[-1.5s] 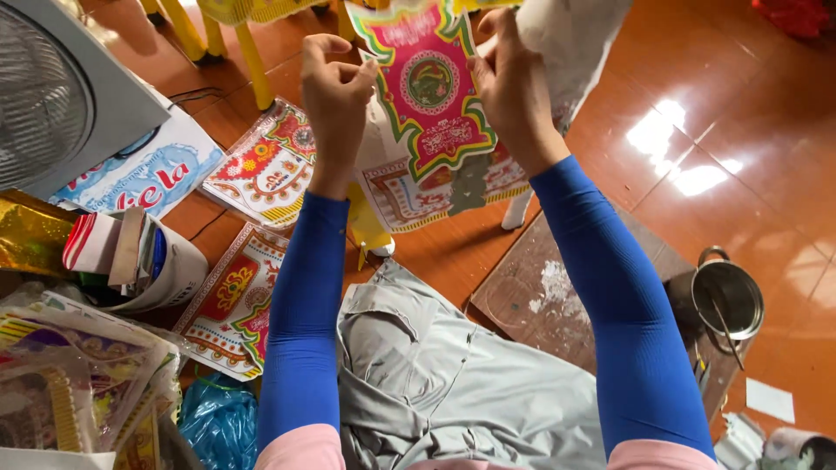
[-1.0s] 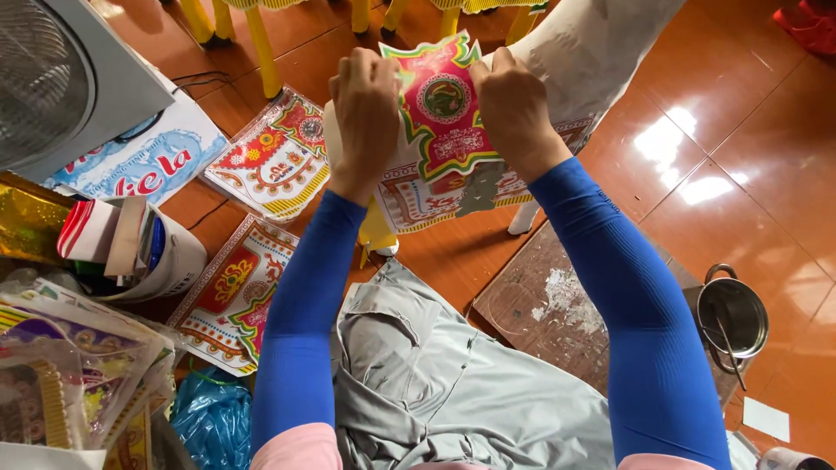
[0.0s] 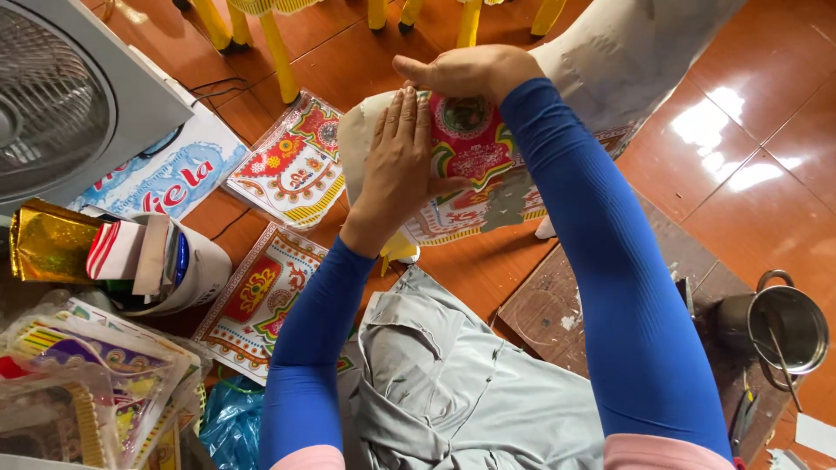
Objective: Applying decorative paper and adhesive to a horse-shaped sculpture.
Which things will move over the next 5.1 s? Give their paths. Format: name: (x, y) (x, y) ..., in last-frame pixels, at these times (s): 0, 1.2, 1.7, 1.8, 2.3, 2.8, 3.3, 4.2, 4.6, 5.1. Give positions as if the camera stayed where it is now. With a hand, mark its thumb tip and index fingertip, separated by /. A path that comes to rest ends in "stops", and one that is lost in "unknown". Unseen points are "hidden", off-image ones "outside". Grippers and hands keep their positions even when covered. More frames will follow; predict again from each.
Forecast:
white paper horse sculpture: (503, 150) (503, 150) (503, 150) (503, 150) (503, 150) (519, 154) (488, 173) (522, 122) (520, 125) (520, 114)
pink and green paper medallion: (464, 120) (441, 107) (449, 124) (449, 123) (451, 125) (449, 107) (388, 143) hidden hidden hidden
left hand: (473, 185)/(418, 95) (446, 185)/(406, 87) (497, 48)/(480, 62) (503, 51)/(479, 73) (505, 48)/(490, 76) (546, 320)/(551, 305) (544, 294)/(533, 276) (445, 236)/(435, 218) (443, 235)/(433, 218) (436, 227)/(429, 214)
right hand: (398, 63)/(430, 79) (497, 166)/(508, 91) (462, 243)/(453, 205) (468, 232)/(472, 187) (535, 308)/(549, 277) (570, 209)/(599, 178) (550, 210)/(553, 188) (518, 232)/(528, 216) (520, 224)/(535, 213) (476, 251)/(476, 249)

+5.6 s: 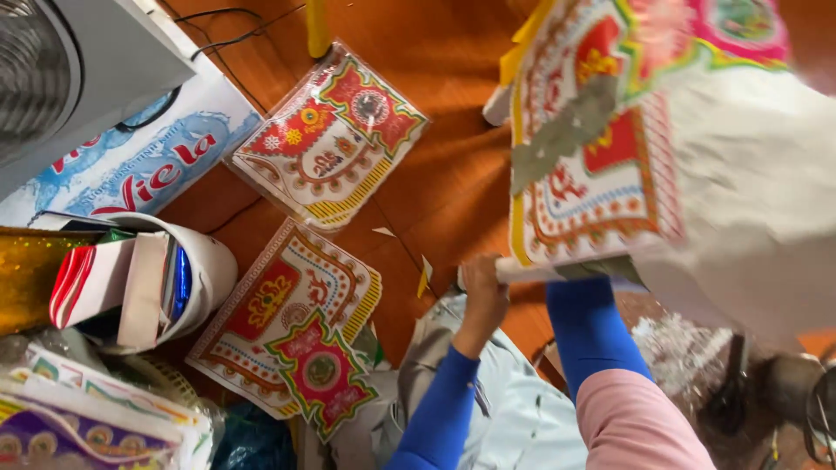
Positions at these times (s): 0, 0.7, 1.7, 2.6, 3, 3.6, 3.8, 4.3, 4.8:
white paper horse sculpture: (666, 150) (656, 124) (615, 222) stops
scalloped red floral paper with white back: hidden hidden hidden outside outside outside outside (645, 402) (649, 392)
left hand: (502, 282)/(501, 257) (500, 271)/(501, 245) (553, 381)/(558, 373) outside/(577, 468) outside (573, 372)/(584, 356) (589, 378)/(603, 387) (563, 378)/(572, 361) (574, 373)/(574, 345)
right hand: (449, 185)/(452, 181) (440, 171)/(448, 162) outside/(576, 453) outside outside outside outside (691, 410)/(685, 395) (828, 448)/(823, 448)

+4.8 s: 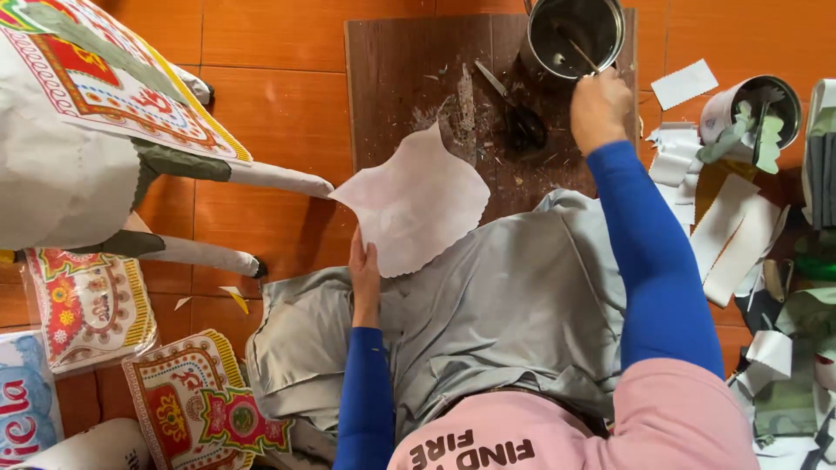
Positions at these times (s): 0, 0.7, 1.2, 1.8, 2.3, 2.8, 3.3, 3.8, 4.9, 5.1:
scalloped red floral paper with white back: (415, 206) (412, 197) (398, 201) (389, 202) (396, 189) (396, 187) (395, 194) (390, 192) (399, 193) (399, 192)
thin wooden glue brush: (584, 56) (557, 97) (479, 186) (424, 155) (339, 207) (338, 208) (367, 261) (349, 223) (451, 132) (475, 166)
left hand: (373, 243)/(362, 223) (380, 247)/(361, 219) (376, 246)/(359, 220) (371, 244)/(358, 221) (365, 239)/(357, 218) (362, 237)/(356, 218) (338, 230)/(355, 217) (332, 233)/(352, 215) (350, 230)/(359, 218) (351, 230)/(359, 217)
right hand: (592, 92)/(595, 94) (566, 112)/(553, 112) (517, 198)/(504, 190) (465, 171)/(455, 166) (390, 213)/(371, 206) (384, 218)/(370, 206) (418, 274)/(404, 262) (400, 233)/(385, 224) (483, 145)/(479, 142) (512, 174)/(509, 171)

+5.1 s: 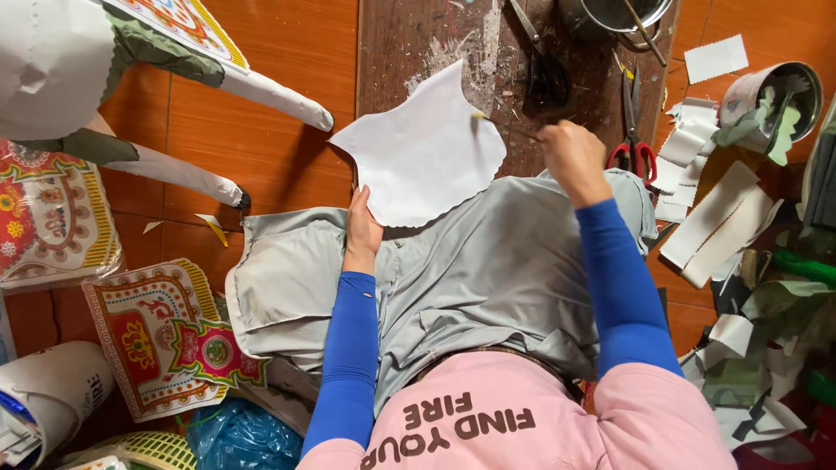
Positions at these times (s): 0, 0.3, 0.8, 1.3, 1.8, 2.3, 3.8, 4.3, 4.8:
scalloped red floral paper with white back: (422, 150) (424, 149) (420, 151) (411, 160) (391, 172) (359, 279) (120, 226) (152, 206) (168, 198)
thin wooden glue brush: (509, 129) (589, 47) (599, 61) stops
left hand: (365, 186)/(373, 173) (367, 185)/(371, 172) (382, 191)/(370, 167) (398, 193)/(383, 164) (356, 185)/(371, 172) (271, 207)/(289, 185) outside outside outside
right hand: (544, 142)/(542, 139) (616, 101)/(608, 96) (438, 159)/(425, 128) (383, 132)/(382, 122) (383, 189)/(381, 184) (365, 291)/(352, 286) (103, 10)/outside (98, 14)/outside (86, 40)/outside

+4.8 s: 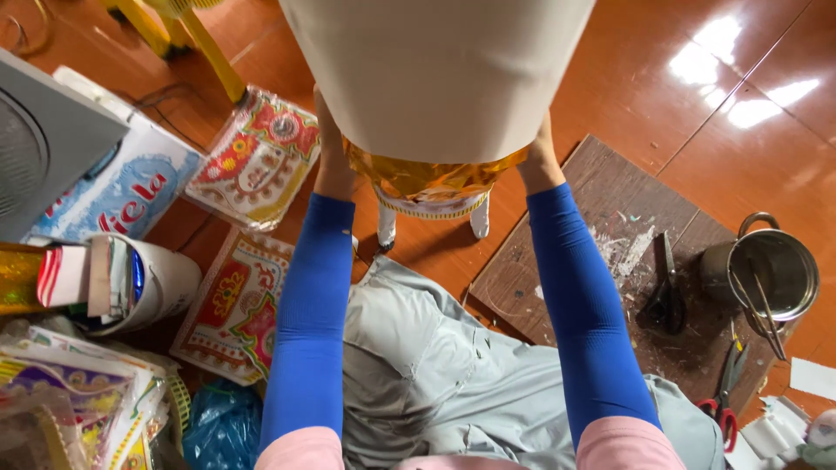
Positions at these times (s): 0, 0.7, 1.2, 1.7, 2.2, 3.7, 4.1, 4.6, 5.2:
scalloped red floral paper with white back: (434, 204) (437, 187) (439, 176) (423, 159) (425, 171) stops
left hand: (333, 78)/(356, 84) (300, 119)/(340, 119) (280, 157)/(334, 159) (347, 147)/(365, 124) (346, 171)/(367, 164) (378, 228)/(358, 221) (468, 225)/(464, 204) (471, 216)/(465, 202) (387, 239)/(384, 236)
right hand: (485, 105)/(495, 68) (488, 68)/(483, 51) (506, 78)/(507, 57) (486, 136)/(486, 85) (484, 181)/(474, 162) (486, 213)/(493, 210) (456, 148)/(482, 82) (468, 145)/(468, 114) (483, 176)/(509, 137)

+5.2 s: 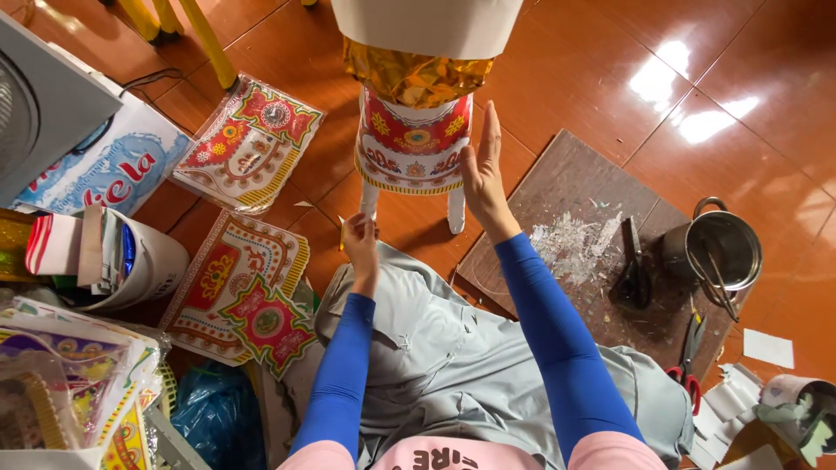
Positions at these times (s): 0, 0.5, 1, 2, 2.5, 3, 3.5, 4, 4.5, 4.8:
white paper horse sculpture: (418, 104) (418, 104) (418, 104) (414, 68) (430, 72) (482, 17) outside outside outside outside
scalloped red floral paper with white back: (414, 146) (414, 146) (414, 146) (428, 145) (428, 138) (458, 69) outside hidden hidden hidden
left hand: (369, 218)/(366, 215) (374, 217)/(367, 209) (376, 214)/(368, 207) (380, 211)/(356, 199) (380, 212)/(359, 202) (403, 183)/(398, 179) (415, 196)/(410, 204) (412, 192)/(407, 199) stops
right hand: (463, 145)/(490, 105) (431, 135)/(473, 87) (440, 122)/(469, 78) (451, 195)/(450, 180) (455, 195)/(454, 182) (474, 156)/(477, 141) (529, 52)/(535, 39) unknown

